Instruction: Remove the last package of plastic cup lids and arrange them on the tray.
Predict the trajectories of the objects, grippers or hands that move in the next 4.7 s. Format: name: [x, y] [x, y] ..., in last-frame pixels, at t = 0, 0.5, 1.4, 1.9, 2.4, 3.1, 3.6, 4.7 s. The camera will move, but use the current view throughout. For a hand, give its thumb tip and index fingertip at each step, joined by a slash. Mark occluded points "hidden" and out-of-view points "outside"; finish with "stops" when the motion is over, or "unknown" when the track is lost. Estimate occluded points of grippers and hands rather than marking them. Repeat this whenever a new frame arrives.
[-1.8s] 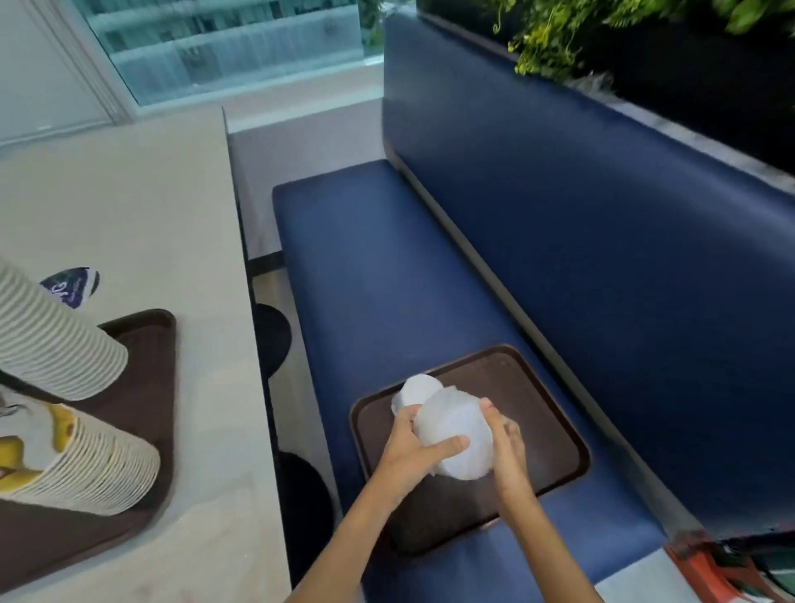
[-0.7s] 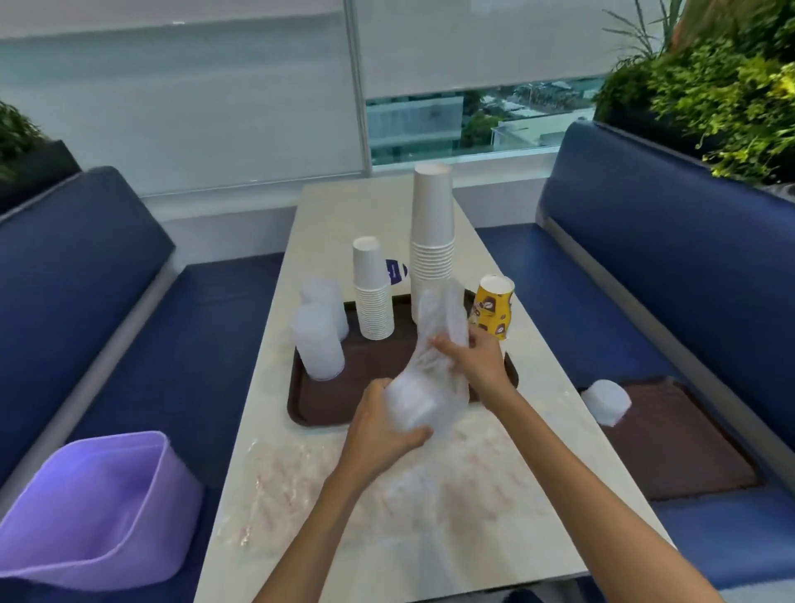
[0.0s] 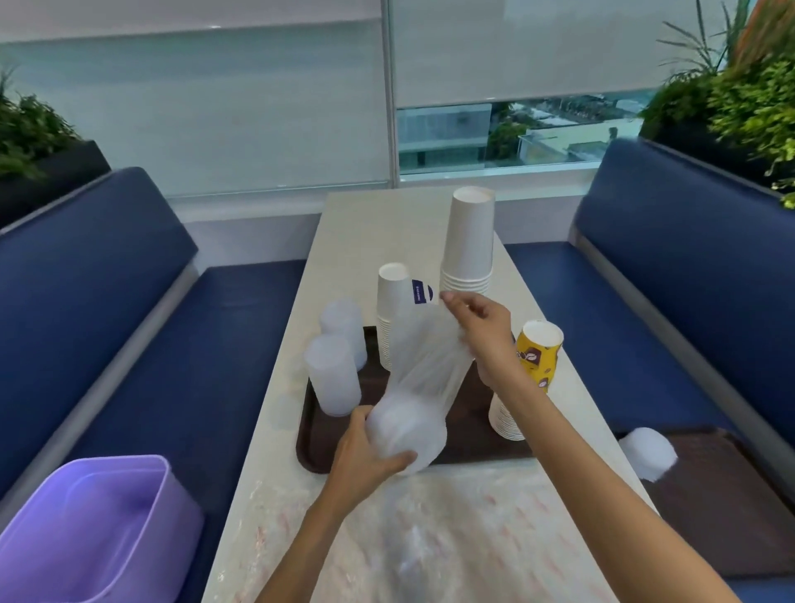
clear plastic bag of cup lids: [410, 423] [409, 410] [426, 384] [401, 382] [401, 372] [405, 385] [417, 389] [417, 386]
left hand: [416, 451]/[381, 410] [400, 398]/[385, 382] [405, 447]/[412, 451] [397, 391]/[385, 367] [401, 373]/[391, 363] [422, 397]/[394, 379] [402, 351]/[374, 366] [424, 376]/[365, 350]
right hand: [444, 291]/[439, 293] [399, 395]/[402, 388] [426, 392]/[415, 380] [440, 371]/[430, 358] [424, 446]/[424, 452] [423, 352]/[419, 343] [426, 372]/[427, 360] [445, 387]/[420, 402]

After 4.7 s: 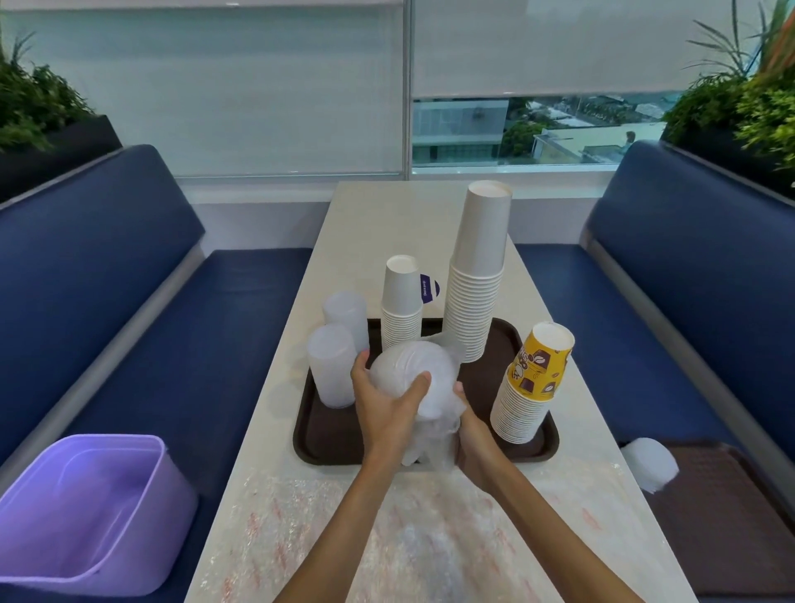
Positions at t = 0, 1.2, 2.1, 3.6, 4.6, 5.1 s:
clear plastic bag of cup lids: [420, 383] [446, 407] [445, 403] [446, 403] [441, 409] [437, 413]
left hand: [427, 373]/[368, 343] [416, 379]/[420, 390] [410, 426]/[420, 381] [438, 389]/[432, 362] [430, 379]/[428, 353] [445, 405]/[427, 359]
right hand: [448, 385]/[422, 400] [470, 398]/[436, 381] [469, 398]/[438, 375] [462, 382]/[431, 377] [444, 387]/[427, 383] [442, 398]/[423, 390]

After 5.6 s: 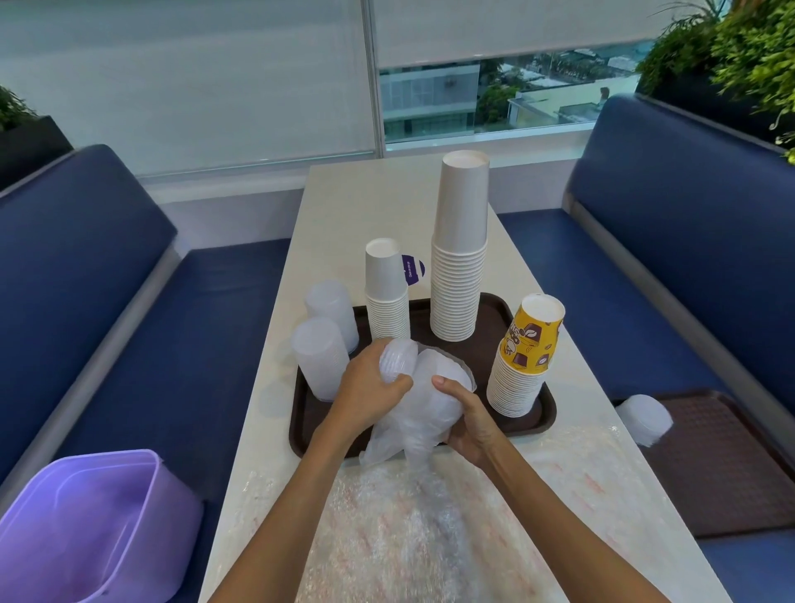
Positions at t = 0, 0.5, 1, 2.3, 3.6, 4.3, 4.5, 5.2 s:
clear plastic bag of cup lids: [432, 400] [434, 400] [433, 404] [463, 417] [460, 414] [453, 419] [452, 424] [456, 430]
small stack of translucent lids: [397, 361] [393, 361] [381, 341] [399, 384] [393, 377] stops
left hand: [409, 370]/[400, 337] [388, 346]/[378, 339] [367, 342]/[369, 337] [420, 400]/[378, 353] [446, 392]/[440, 374] [453, 426]/[439, 391] stops
right hand: [430, 382]/[415, 374] [442, 382]/[425, 373] [457, 395]/[433, 382] [499, 415]/[471, 392] [478, 409]/[442, 391] [458, 390]/[442, 393] [444, 399]/[435, 394] [455, 399]/[435, 400]

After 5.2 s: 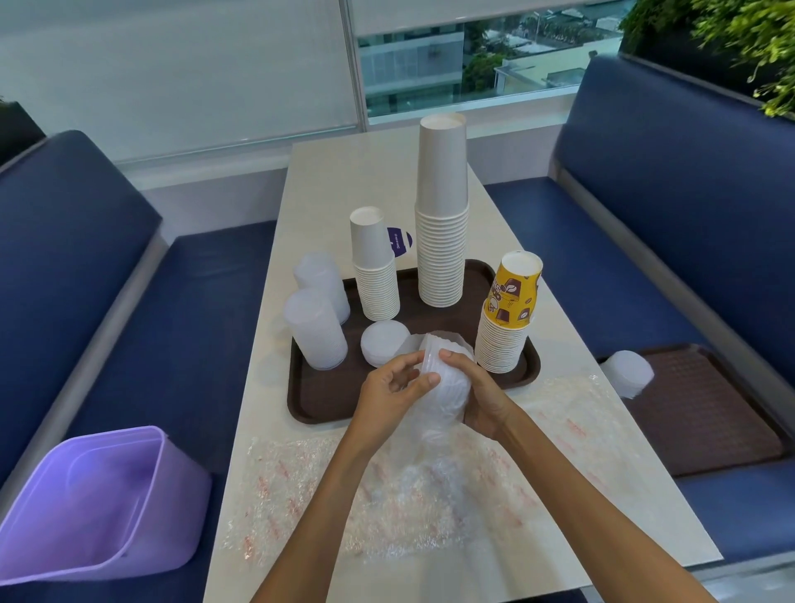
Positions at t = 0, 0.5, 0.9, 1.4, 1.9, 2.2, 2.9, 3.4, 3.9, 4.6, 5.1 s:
clear plastic bag of cup lids: [443, 382] [448, 380] [447, 374] [453, 373] [454, 371] [455, 371] [457, 373] [461, 370] stops
small stack of translucent lids: hidden hidden hidden hidden hidden hidden hidden [444, 346] [449, 348] [418, 345] [389, 330]
left hand: [439, 373]/[428, 350] [437, 370]/[434, 349] [434, 359]/[436, 343] [447, 358]/[444, 340] [452, 357]/[445, 339] [452, 358]/[443, 339] [454, 358]/[443, 336] [456, 353]/[448, 331] [460, 355]/[455, 336] [411, 337]/[394, 317] [377, 318]/[367, 312]
right hand: [441, 353]/[423, 357] [448, 352]/[431, 356] [439, 348]/[432, 350] [452, 345]/[436, 347] [443, 343]/[435, 344] [454, 344]/[439, 345] [457, 347]/[443, 346] [457, 350]/[444, 344] [457, 346]/[444, 341] [452, 342]/[449, 343] [466, 345]/[463, 340]

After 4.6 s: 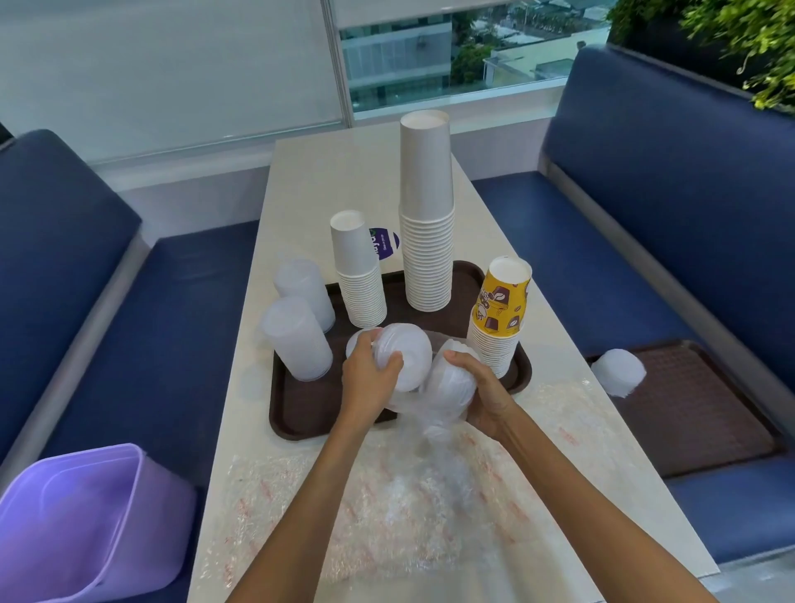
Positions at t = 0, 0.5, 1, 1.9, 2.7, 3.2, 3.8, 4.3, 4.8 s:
clear plastic bag of cup lids: [447, 385] [451, 382] [445, 380] [454, 380] [449, 379] [444, 385] [428, 393] stops
small stack of translucent lids: [404, 356] [374, 334] [378, 344] [382, 345] [380, 340] [364, 346] stops
left hand: [397, 348]/[379, 327] [362, 326]/[352, 320] [361, 339]/[355, 320] [407, 357]/[370, 324] [398, 366]/[368, 317] [436, 354]/[432, 334] [419, 370]/[413, 351] stops
right hand: [438, 354]/[436, 354] [454, 358]/[450, 350] [448, 353]/[446, 353] [467, 358]/[454, 353] [463, 355]/[451, 350] [437, 349]/[412, 355] [438, 343]/[403, 365] [428, 360]/[416, 366] [426, 359]/[416, 366]

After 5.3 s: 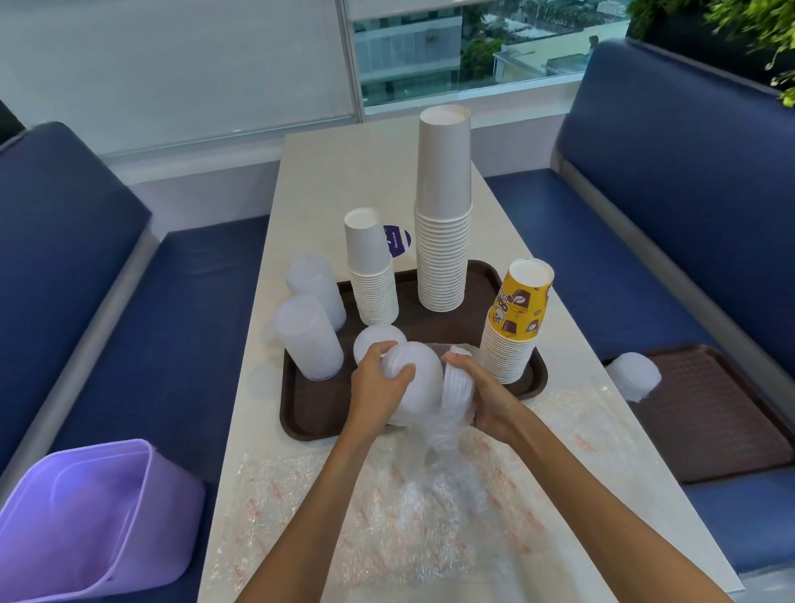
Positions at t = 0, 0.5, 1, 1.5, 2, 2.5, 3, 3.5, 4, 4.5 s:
small stack of translucent lids: [414, 377] [385, 337] [388, 342] [390, 340] [391, 345] [392, 345] [384, 345] stops
left hand: [410, 360]/[391, 338] [374, 319]/[369, 312] [377, 327]/[370, 314] [415, 355]/[371, 309] [416, 361]/[373, 314] [405, 318]/[371, 282] [461, 375]/[451, 358] [441, 371]/[435, 360] [430, 377]/[437, 365] [417, 377]/[412, 366]
right hand: [446, 354]/[436, 360] [455, 350]/[443, 357] [468, 352]/[462, 359] [468, 356]/[458, 365] [470, 355]/[458, 365] [467, 357]/[455, 369] [453, 353]/[425, 369] [435, 365]/[416, 379] [435, 377]/[424, 376] [441, 369]/[428, 370]

